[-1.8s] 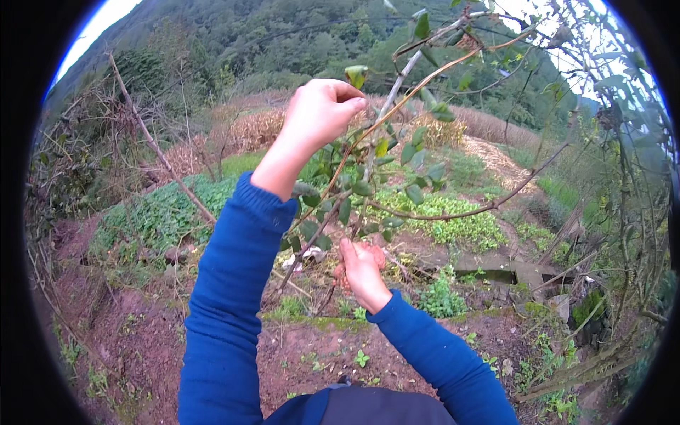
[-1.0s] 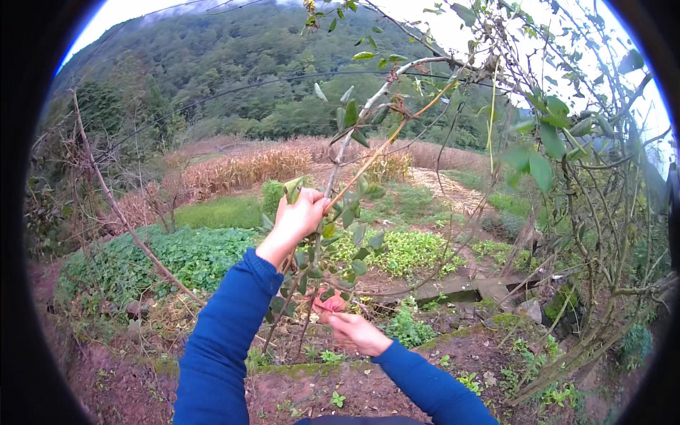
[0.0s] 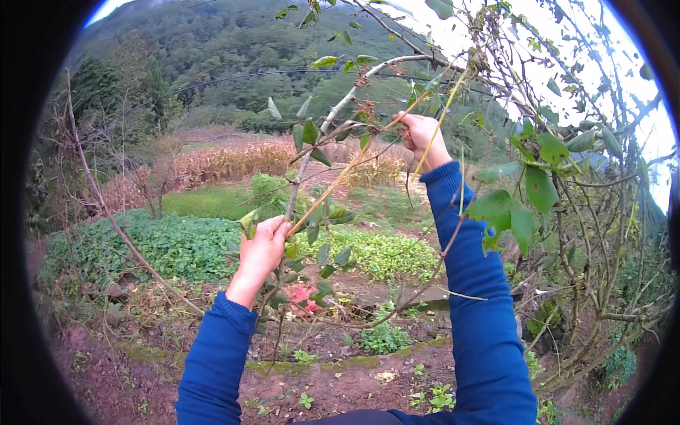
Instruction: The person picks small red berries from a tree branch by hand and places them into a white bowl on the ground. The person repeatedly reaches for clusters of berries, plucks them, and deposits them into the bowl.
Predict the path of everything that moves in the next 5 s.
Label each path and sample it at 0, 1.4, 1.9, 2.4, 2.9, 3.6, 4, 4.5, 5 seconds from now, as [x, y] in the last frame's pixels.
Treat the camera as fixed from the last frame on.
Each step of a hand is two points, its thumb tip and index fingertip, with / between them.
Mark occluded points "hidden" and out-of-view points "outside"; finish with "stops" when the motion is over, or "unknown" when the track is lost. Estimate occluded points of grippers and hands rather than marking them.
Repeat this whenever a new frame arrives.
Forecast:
gray leafy tree branch: [333, 115] [343, 108] [342, 109] [343, 108] [343, 110] [342, 116] [353, 113] [319, 156] [340, 122]
cluster of small red berries: [367, 109] [368, 111] [363, 113] [365, 114] [368, 119] [383, 139] [437, 294] outside hidden
left hand: [288, 225]/[283, 219] [290, 226]/[286, 218] [289, 226]/[285, 217] [290, 225]/[285, 219] [291, 229]/[287, 222] [298, 229]/[293, 220] [298, 230]/[293, 225] [300, 206]/[295, 198] [307, 230]/[303, 221]
right hand: [401, 112]/[393, 118] [368, 100]/[361, 104] [367, 105]/[361, 106] [365, 102]/[356, 105] [366, 105]/[365, 109] [379, 121]/[377, 125] [442, 283]/[440, 284] outside [483, 333]/[478, 329]

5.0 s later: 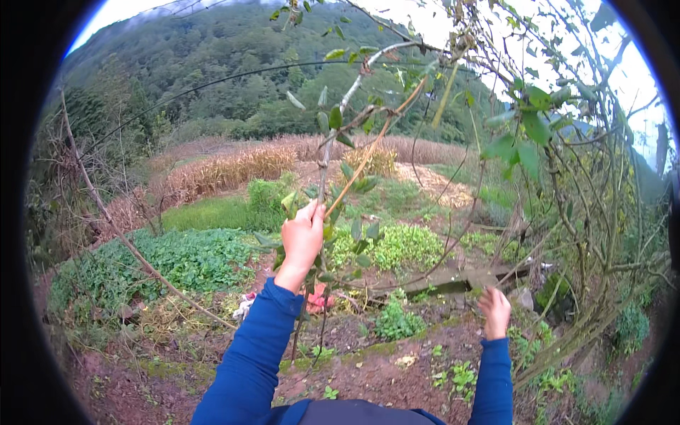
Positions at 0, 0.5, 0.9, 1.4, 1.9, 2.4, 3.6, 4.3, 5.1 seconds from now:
cluster of small red berries: [391, 56] [391, 56] [391, 56] [397, 55] [395, 55] [409, 51] [400, 64] [369, 62] [373, 67]
right hand: [495, 292]/[489, 289] [415, 92]/[412, 78] [376, 62]/[398, 56] [388, 52]/[392, 52] [390, 52]/[390, 52] [407, 48]/[408, 48] [400, 57]/[394, 57] [360, 66]/[375, 67] [368, 64]/[367, 67]

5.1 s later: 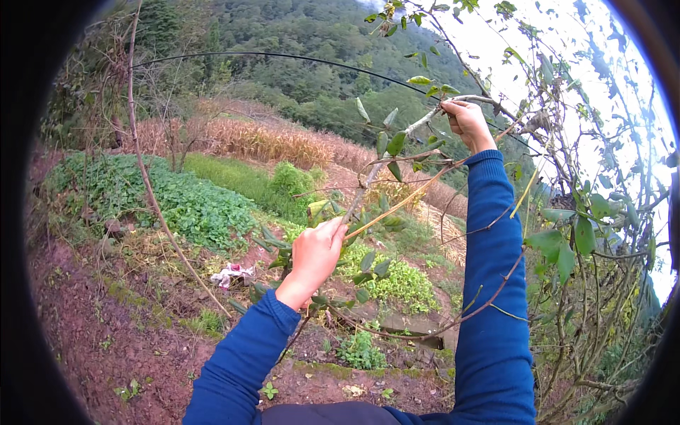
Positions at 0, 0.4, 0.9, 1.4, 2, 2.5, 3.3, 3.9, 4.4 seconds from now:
gray leafy tree branch: [409, 131] [410, 130] [412, 131] [413, 132] [415, 110] [411, 135] [426, 132] [416, 114] [422, 102]
cluster of small red berries: [449, 108] [453, 101] [455, 101] [473, 118] [428, 338] outside hidden hidden hidden
right hand: [444, 103]/[442, 105] [442, 103]/[451, 104] [443, 104]/[447, 105] [473, 98]/[474, 102] [434, 334]/[432, 334] outside [532, 392]/[525, 391] [520, 226]/[515, 219] [541, 146]/[535, 141]

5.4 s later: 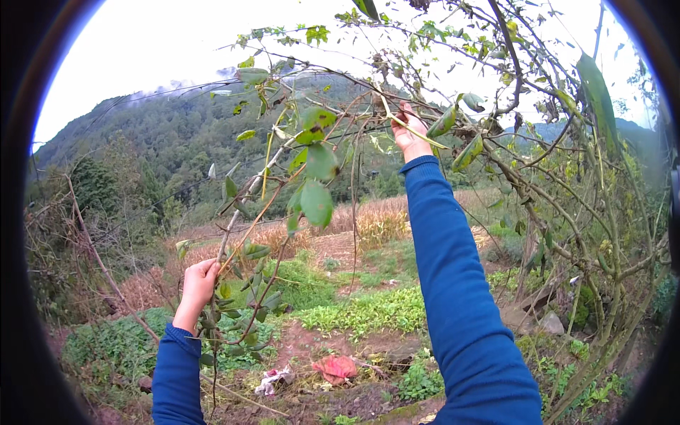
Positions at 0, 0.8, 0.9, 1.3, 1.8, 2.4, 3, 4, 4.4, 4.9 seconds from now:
gray leafy tree branch: [266, 170] [246, 157] [262, 140] [262, 120] [259, 100] stops
cluster of small red berries: [402, 117] [395, 148] [406, 156] [422, 178] [416, 184] [424, 186] [424, 194] [377, 222] hidden hidden
thin vine twig: hidden hidden hidden [407, 171] [402, 178] [418, 177] [418, 181] [412, 181] stops
left hand: [218, 267]/[217, 261] [183, 238]/[186, 242] [172, 213]/[173, 222] [145, 162]/[147, 166] [112, 277]/[117, 263] [422, 172]/[423, 185] [421, 187]/[425, 192] [379, 193]/[387, 208] [393, 120]/[392, 137] [355, 142]/[352, 140]
right hand: [409, 105]/[403, 103] [395, 134]/[391, 135] [403, 146]/[399, 146] [417, 167]/[414, 168] [417, 173]/[412, 173] [421, 175]/[417, 174] stops

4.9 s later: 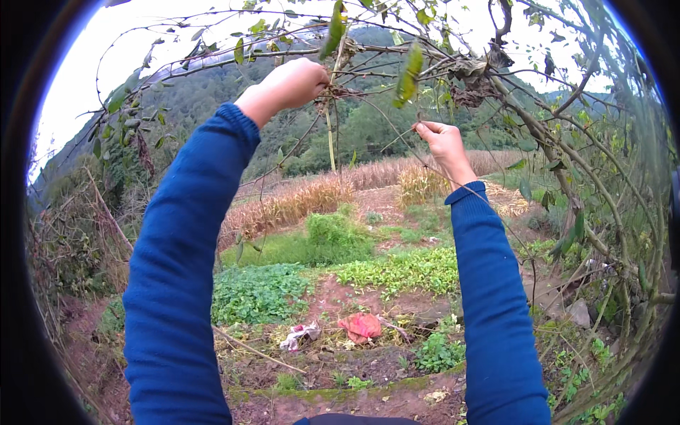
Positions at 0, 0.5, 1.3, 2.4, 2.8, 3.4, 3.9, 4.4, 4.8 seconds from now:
cluster of small red berries: hidden hidden [325, 74] [374, 117] [332, 142] [376, 154] [348, 111] [365, 119] [370, 163]
thin vine twig: [409, 130] [407, 129] [410, 128] [423, 132] [413, 130] [431, 134] stops
left hand: [324, 85]/[324, 83] [314, 60]/[305, 68] [341, 59]/[337, 72] [360, 91]/[367, 103] [324, 125]/[337, 133] [369, 140]/[379, 139] [344, 90]/[370, 90] [361, 108]/[368, 114] [375, 143]/[375, 159]
right hand: [416, 124]/[414, 123] [416, 123]/[413, 121] [417, 124]/[415, 122] [428, 128]/[427, 127] [422, 124]/[419, 122] [438, 128]/[435, 128] stops

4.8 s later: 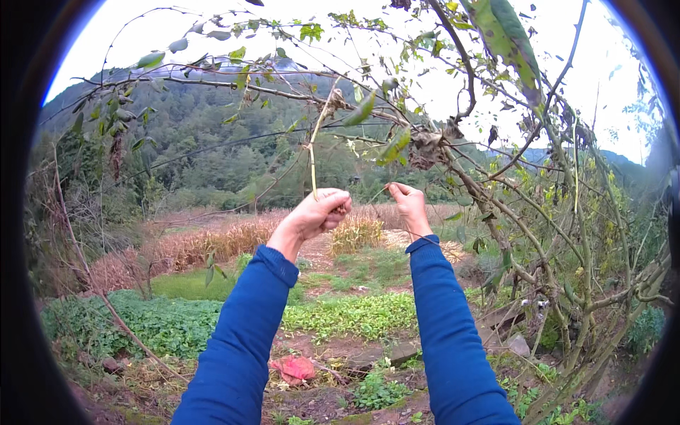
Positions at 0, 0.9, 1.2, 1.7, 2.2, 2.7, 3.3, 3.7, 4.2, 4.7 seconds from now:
cluster of small red berries: [341, 208] [270, 357] [326, 375] outside outside outside hidden hidden hidden hidden
left hand: [344, 192]/[343, 205] [262, 347]/[268, 350] [300, 364]/[313, 367] [391, 422]/outside outside [345, 419]/[352, 419] [316, 406]/[321, 405] outside [519, 349]/[528, 341] [560, 195]/[576, 183]
right hand: [389, 185]/[386, 184] [365, 218]/[355, 217] [338, 376]/[319, 368] outside outside unknown

